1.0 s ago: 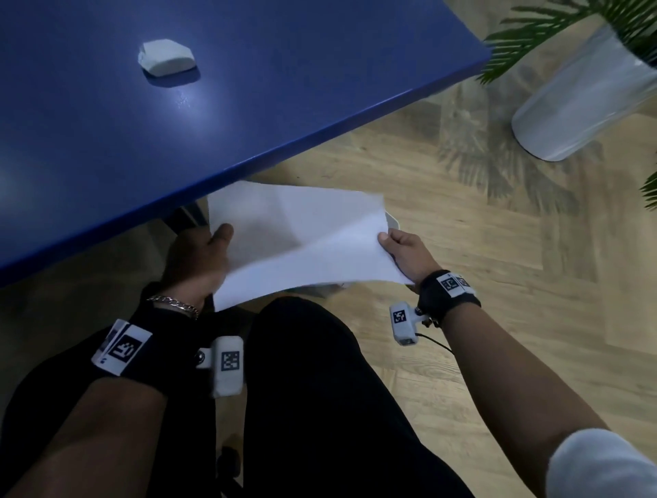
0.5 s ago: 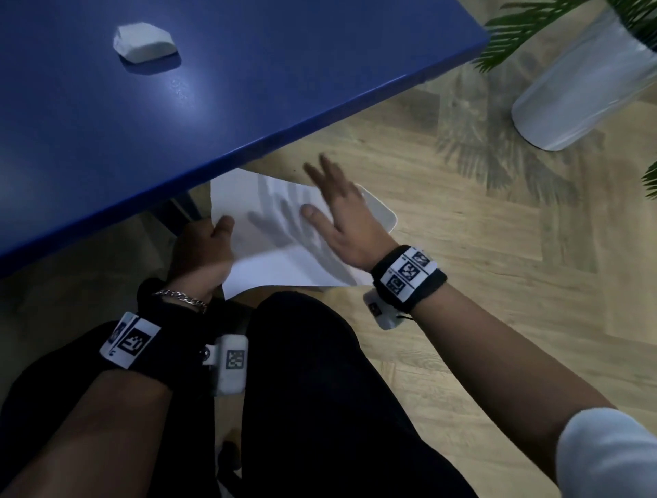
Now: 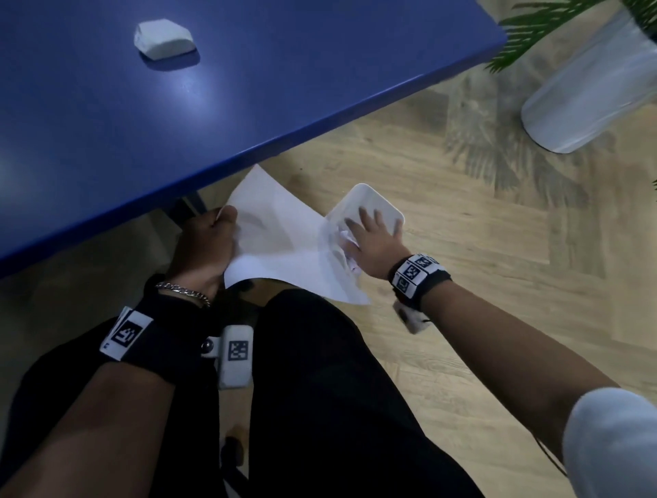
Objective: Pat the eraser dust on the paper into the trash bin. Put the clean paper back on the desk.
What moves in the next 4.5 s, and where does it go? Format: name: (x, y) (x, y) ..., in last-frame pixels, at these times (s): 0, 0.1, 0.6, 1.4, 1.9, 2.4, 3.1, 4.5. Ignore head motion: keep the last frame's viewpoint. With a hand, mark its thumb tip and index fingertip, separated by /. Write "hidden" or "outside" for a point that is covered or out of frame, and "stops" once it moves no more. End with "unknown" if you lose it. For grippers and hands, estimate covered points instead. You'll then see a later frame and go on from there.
white sheet of paper: (287, 238) (288, 231) (301, 218) (335, 220) (371, 224) (427, 264) hidden outside
left hand: (232, 206)/(248, 223) (235, 201)/(251, 221) (214, 192)/(229, 208) (281, 237)/(264, 231) (265, 215)/(266, 213) (390, 222)/(382, 134) unknown
right hand: (343, 240)/(348, 222) (321, 221)/(319, 194) (366, 211)/(354, 229) (398, 232)/(390, 234) (441, 246)/(431, 245) (540, 274)/(509, 273) unknown

